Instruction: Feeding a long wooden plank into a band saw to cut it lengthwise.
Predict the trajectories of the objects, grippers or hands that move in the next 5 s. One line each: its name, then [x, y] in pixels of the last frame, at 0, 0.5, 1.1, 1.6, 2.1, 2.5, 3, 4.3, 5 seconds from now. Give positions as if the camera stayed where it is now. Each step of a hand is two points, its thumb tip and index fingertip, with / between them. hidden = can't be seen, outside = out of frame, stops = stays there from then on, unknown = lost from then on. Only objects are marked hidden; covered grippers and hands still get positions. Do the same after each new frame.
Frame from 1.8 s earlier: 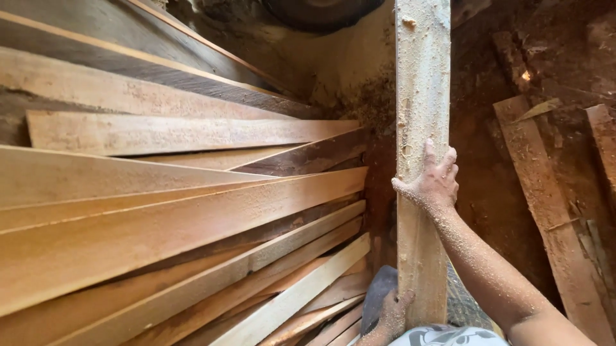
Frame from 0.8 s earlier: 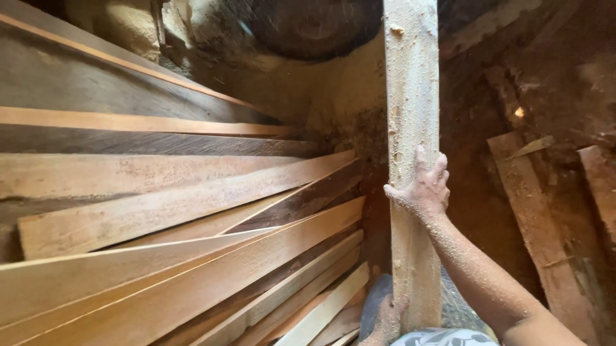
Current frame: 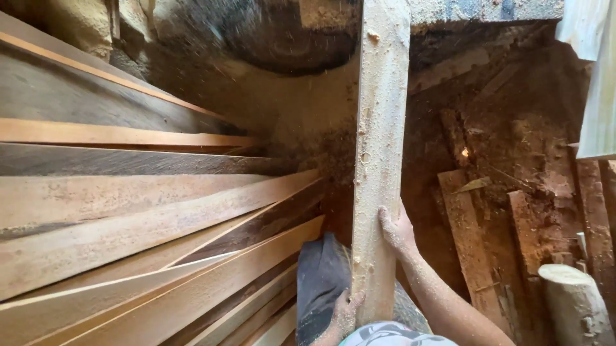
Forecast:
long thick sawdust-covered plank: [380, 154] [381, 111] [381, 69] [380, 65] [379, 93] [380, 80] [380, 63] outside [384, 7]
left hand: [363, 293]/[360, 291] [363, 255]/[361, 256] [361, 211]/[359, 212] [359, 205]/[354, 206] [355, 238]/[354, 232] [355, 216]/[354, 215] [357, 191]/[355, 192] outside outside
right hand: [381, 206]/[393, 193] [378, 154]/[393, 146] [376, 102]/[391, 101] [385, 71]/[388, 74] [379, 106]/[388, 103] [376, 79]/[388, 82] [381, 56]/[390, 59] outside [389, 60]/[394, 66]

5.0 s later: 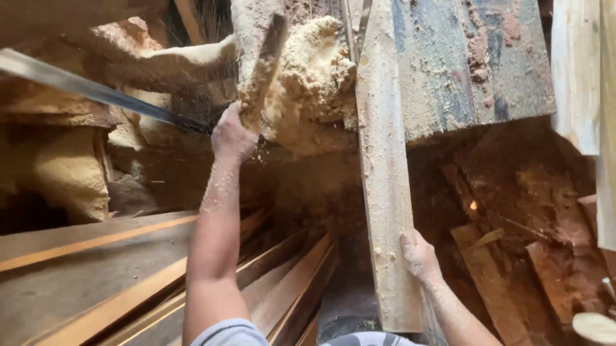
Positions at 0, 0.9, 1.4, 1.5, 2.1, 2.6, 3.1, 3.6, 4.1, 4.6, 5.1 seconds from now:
long thick sawdust-covered plank: [384, 159] [388, 173] [390, 170] [388, 168] [389, 159] [388, 199] [390, 209] [388, 188] [386, 164] [382, 136] [383, 125]
short flat wooden stick: [263, 72] [308, 107] [303, 66] [303, 86] [279, 85] stops
left hand: [252, 122]/[245, 112] [281, 148]/[275, 141] [286, 112]/[281, 106] [287, 130]/[281, 128] [305, 158]/[298, 174] [363, 307]/[360, 303] [388, 291]/[384, 292] [390, 277]/[383, 279] [387, 252]/[380, 255] [385, 221]/[377, 227] [384, 211]/[365, 205]
right hand: [403, 233]/[406, 225] [408, 242]/[410, 234] [404, 239]/[407, 233] [404, 239]/[406, 233] [412, 246]/[410, 232] [430, 289]/[430, 272] [397, 298]/[412, 277] [394, 278]/[407, 261] [391, 248]/[402, 233] [390, 215]/[402, 200] [388, 206]/[403, 189]

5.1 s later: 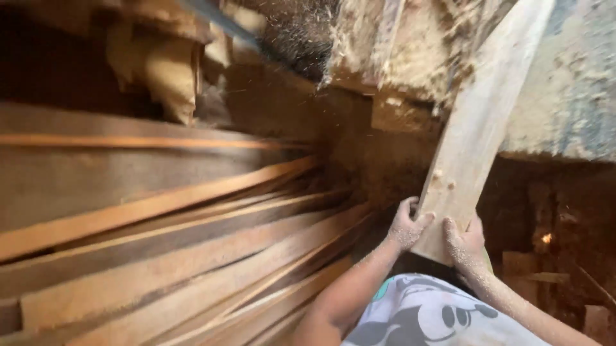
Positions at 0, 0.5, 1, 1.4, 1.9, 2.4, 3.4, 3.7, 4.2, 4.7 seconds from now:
long thick sawdust-covered plank: [478, 125] [465, 154] [469, 133] [477, 115] [480, 97] [489, 70] [502, 35] [513, 19] outside outside
left hand: [434, 216]/[418, 201] [417, 237]/[419, 225] [423, 205]/[427, 193] [443, 184]/[438, 167] [450, 155]/[444, 138] [445, 120]/[448, 112] [412, 31]/[427, 25] [441, 38]/[447, 20] [463, 8]/[463, 12] outside
right hand: [440, 215]/[467, 203] [449, 235]/[457, 226] [458, 205]/[464, 195] [467, 175]/[476, 167] [479, 142]/[488, 130] [491, 107]/[496, 94] [503, 62]/[506, 50] [507, 57]/[508, 44] [511, 28]/[509, 13] outside

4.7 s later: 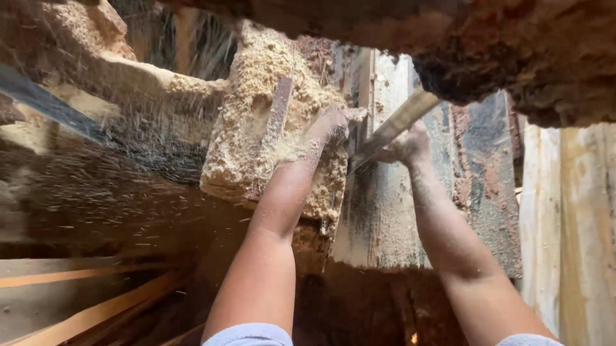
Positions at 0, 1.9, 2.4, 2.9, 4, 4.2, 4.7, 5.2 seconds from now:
long thick sawdust-covered plank: [393, 96] [489, 238] stops
long thin wooden slat: hidden [387, 121] [448, 76] [489, 275] outside outside outside outside
right hand: [387, 126]/[386, 114] [405, 144]/[397, 148] [436, 114]/[428, 119] outside unknown

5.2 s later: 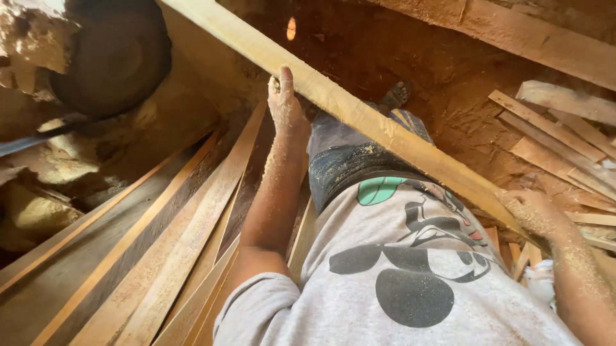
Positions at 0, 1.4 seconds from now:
long thin wooden slat: [371, 123] outside
left hand: [285, 71]/[285, 75] outside
right hand: [497, 194]/[498, 201] [588, 164]/[589, 177]

